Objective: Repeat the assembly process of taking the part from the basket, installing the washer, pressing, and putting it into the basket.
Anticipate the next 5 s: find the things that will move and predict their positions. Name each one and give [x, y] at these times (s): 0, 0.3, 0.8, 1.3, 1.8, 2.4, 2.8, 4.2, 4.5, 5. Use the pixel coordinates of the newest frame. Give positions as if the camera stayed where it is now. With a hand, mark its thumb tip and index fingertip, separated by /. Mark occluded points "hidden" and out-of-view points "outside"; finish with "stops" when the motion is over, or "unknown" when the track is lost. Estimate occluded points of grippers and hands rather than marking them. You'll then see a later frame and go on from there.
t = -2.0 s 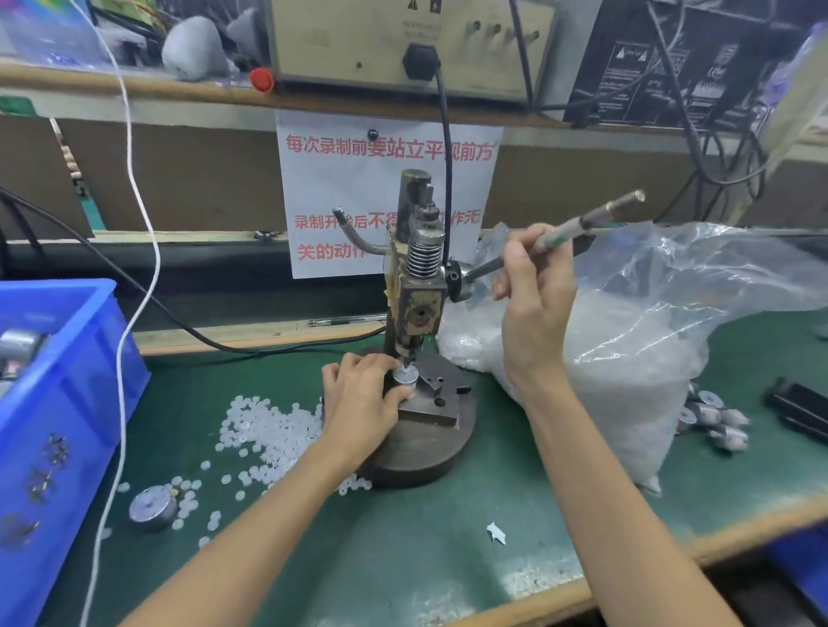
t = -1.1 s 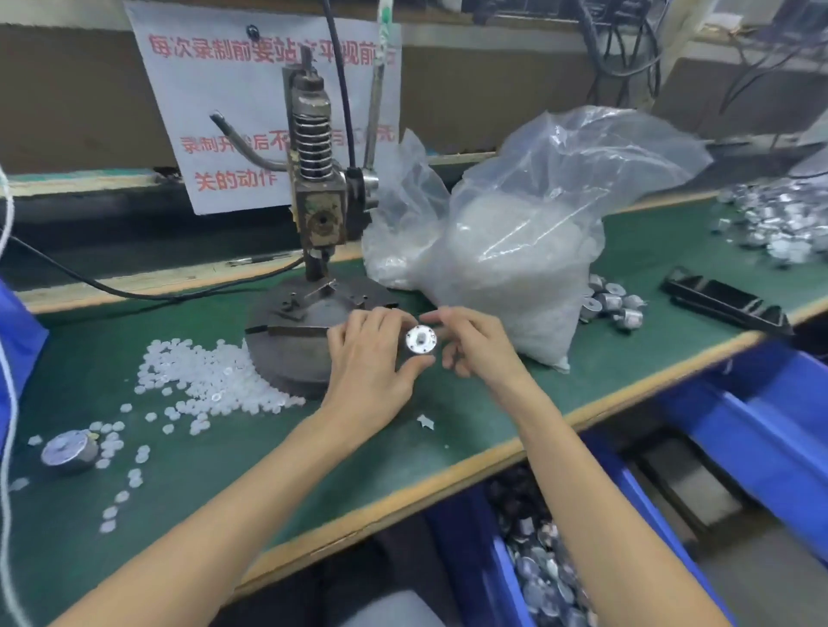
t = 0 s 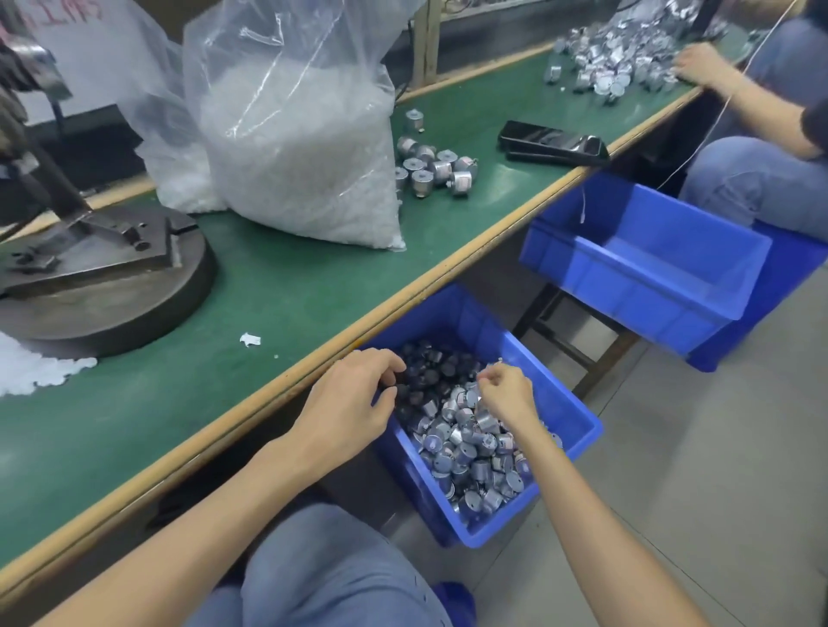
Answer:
left hand: [392, 382]/[405, 361] [329, 343]/[340, 333] outside unknown
right hand: [486, 381]/[475, 380] [416, 278]/[414, 289] outside unknown

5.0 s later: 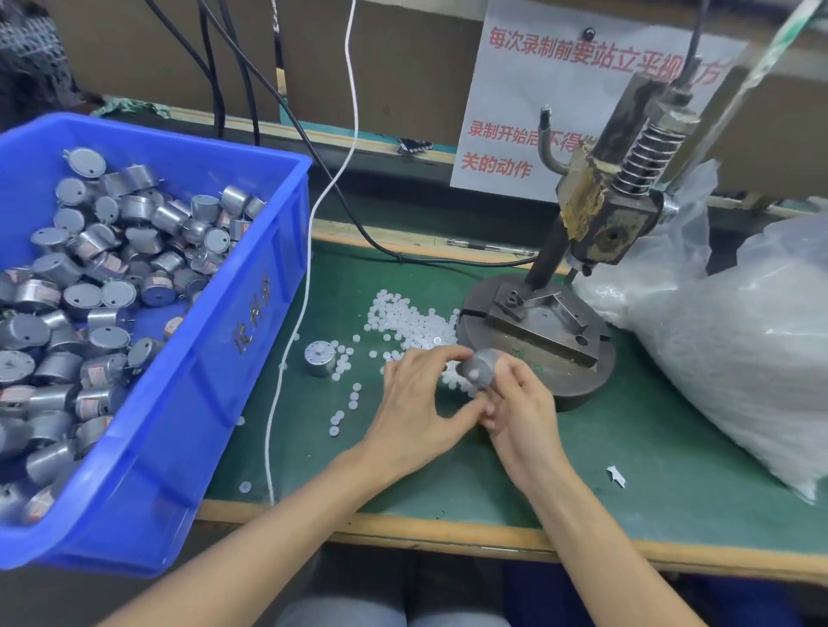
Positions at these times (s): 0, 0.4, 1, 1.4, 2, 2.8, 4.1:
metal press lever: [741, 93] [741, 93] [808, 66] outside [729, 102] stops
small silver cylindrical motor: [480, 370] [547, 314] [551, 307] [551, 307] [632, 363] hidden hidden
left hand: [481, 401]/[475, 354] [562, 318]/[550, 291] [570, 311]/[550, 285] [568, 312]/[546, 287] [657, 384]/[640, 351] outside [282, 294]/[297, 279]
right hand: [490, 359]/[481, 358] [578, 355]/[573, 338] [796, 46]/[789, 45] [793, 175]/[819, 168] [645, 356]/[633, 359] outside [310, 249]/[283, 243]

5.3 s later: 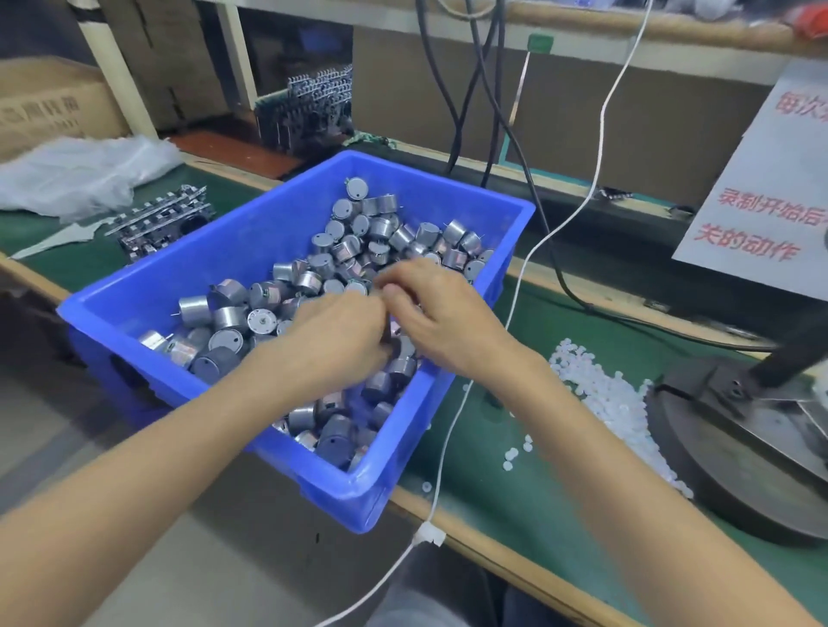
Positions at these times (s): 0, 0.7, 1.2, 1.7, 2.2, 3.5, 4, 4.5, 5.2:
small silver cylindrical motor: hidden [602, 448] [627, 462] [606, 461] [598, 465] [800, 416] [790, 416] [789, 415] outside
left hand: [398, 329]/[384, 311] [534, 426]/[535, 425] [587, 471]/[593, 476] [586, 480]/[596, 443] [556, 479]/[588, 454] outside/[805, 405] [815, 440]/[789, 401] [807, 435]/[792, 401] outside
right hand: [386, 285]/[377, 288] [598, 453]/[598, 431] [632, 464]/[624, 439] [610, 461]/[601, 435] [594, 469]/[592, 438] outside outside outside outside

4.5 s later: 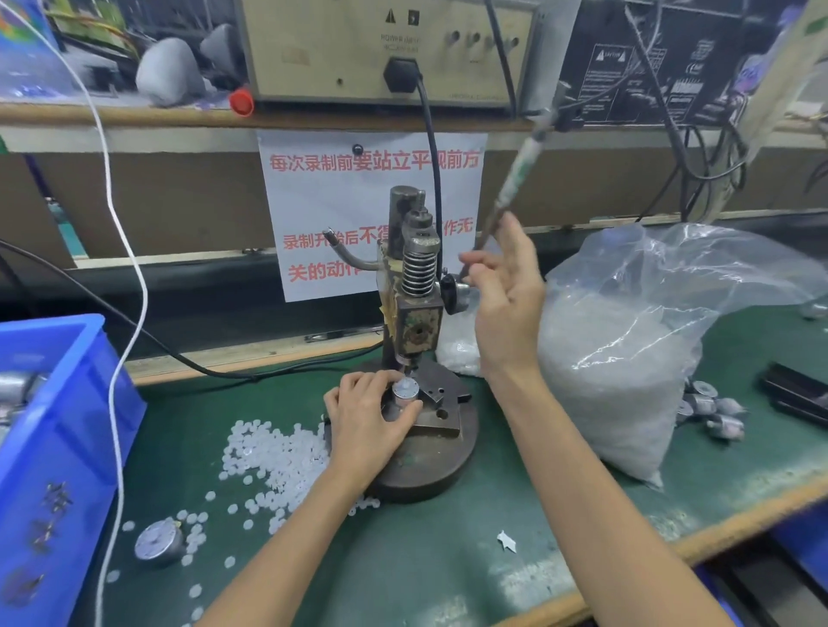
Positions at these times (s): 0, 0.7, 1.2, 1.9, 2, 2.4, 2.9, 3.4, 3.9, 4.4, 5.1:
metal press lever: [515, 178] [472, 188] stops
small silver cylindrical motor: [405, 390] [506, 470] outside hidden hidden hidden hidden hidden hidden hidden hidden
small silver cylindrical motor: hidden hidden hidden hidden hidden hidden hidden hidden outside [262, 513] [324, 532]
left hand: [419, 399]/[403, 378] [517, 486]/[509, 456] outside/[723, 600] [679, 620]/[692, 606] [634, 580]/[647, 575] [415, 553]/[422, 558] [65, 558]/[98, 486] outside outside [213, 593]/[205, 550] [304, 541]/[304, 541]
right hand: [477, 264]/[491, 214] [512, 449]/[493, 460] outside [714, 559]/[704, 559] [694, 531]/[689, 536] [483, 497]/[474, 507] [104, 501]/[79, 509] outside outside [251, 499]/[246, 501] [324, 539]/[313, 514]

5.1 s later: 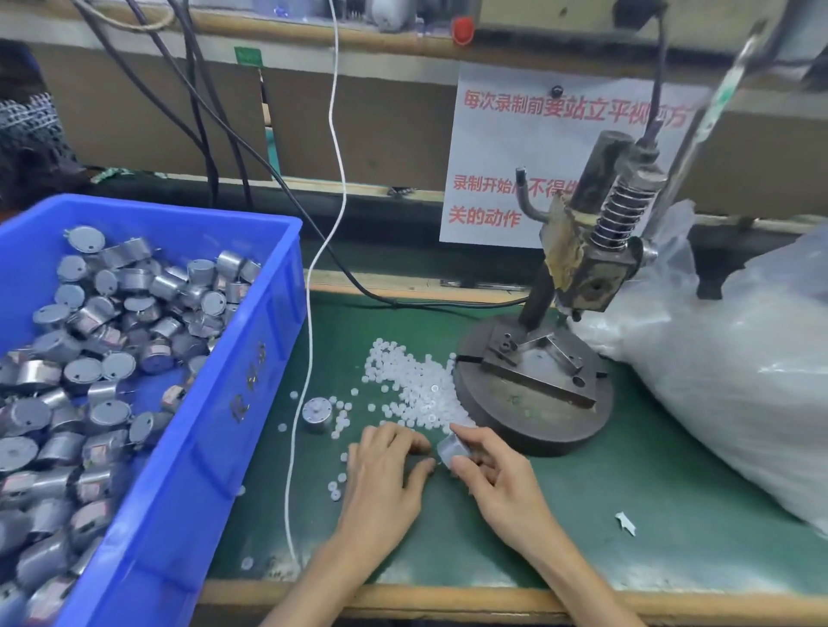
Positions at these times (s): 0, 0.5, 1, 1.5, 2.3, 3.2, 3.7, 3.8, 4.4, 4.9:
small silver cylindrical motor: [452, 450] [442, 452] [435, 453] [486, 409] [544, 348] [562, 369] outside outside hidden hidden
left hand: [431, 452]/[431, 452] [418, 467]/[428, 450] [420, 473]/[430, 452] [499, 434]/[486, 396] [550, 347]/[543, 327] [574, 379]/[555, 355] outside outside outside [526, 420]/[535, 418]
right hand: [449, 457]/[446, 431] [437, 456]/[432, 438] [430, 469]/[418, 442] [492, 398]/[487, 401] [719, 109]/[713, 120] [621, 369]/[616, 356] outside outside outside [592, 400]/[587, 414]

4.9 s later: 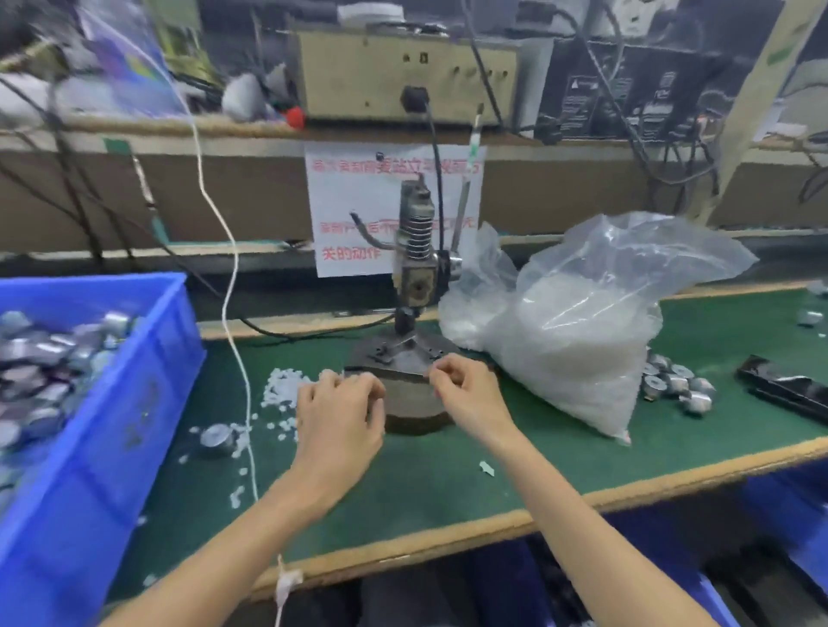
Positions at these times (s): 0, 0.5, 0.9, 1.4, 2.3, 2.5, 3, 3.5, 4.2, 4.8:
small silver cylindrical motor: hidden hidden hidden [26, 335] [308, 437] [321, 428] [312, 440] [307, 443] stops
left hand: [378, 394]/[385, 392] [21, 374]/[27, 368] [38, 483]/[35, 475] [11, 363]/[8, 328] [225, 462]/[239, 459] [289, 452]/[301, 448] [304, 467]/[295, 425] [292, 460]/[291, 424] [289, 465]/[289, 431] [291, 465]/[296, 442]
right hand: [429, 371]/[424, 381] [74, 336]/[80, 347] [35, 430]/[40, 434] outside [302, 448]/[297, 430] [323, 435]/[317, 418] [311, 445]/[301, 429] [307, 446]/[302, 439] [303, 451]/[301, 441] [301, 452]/[298, 442]

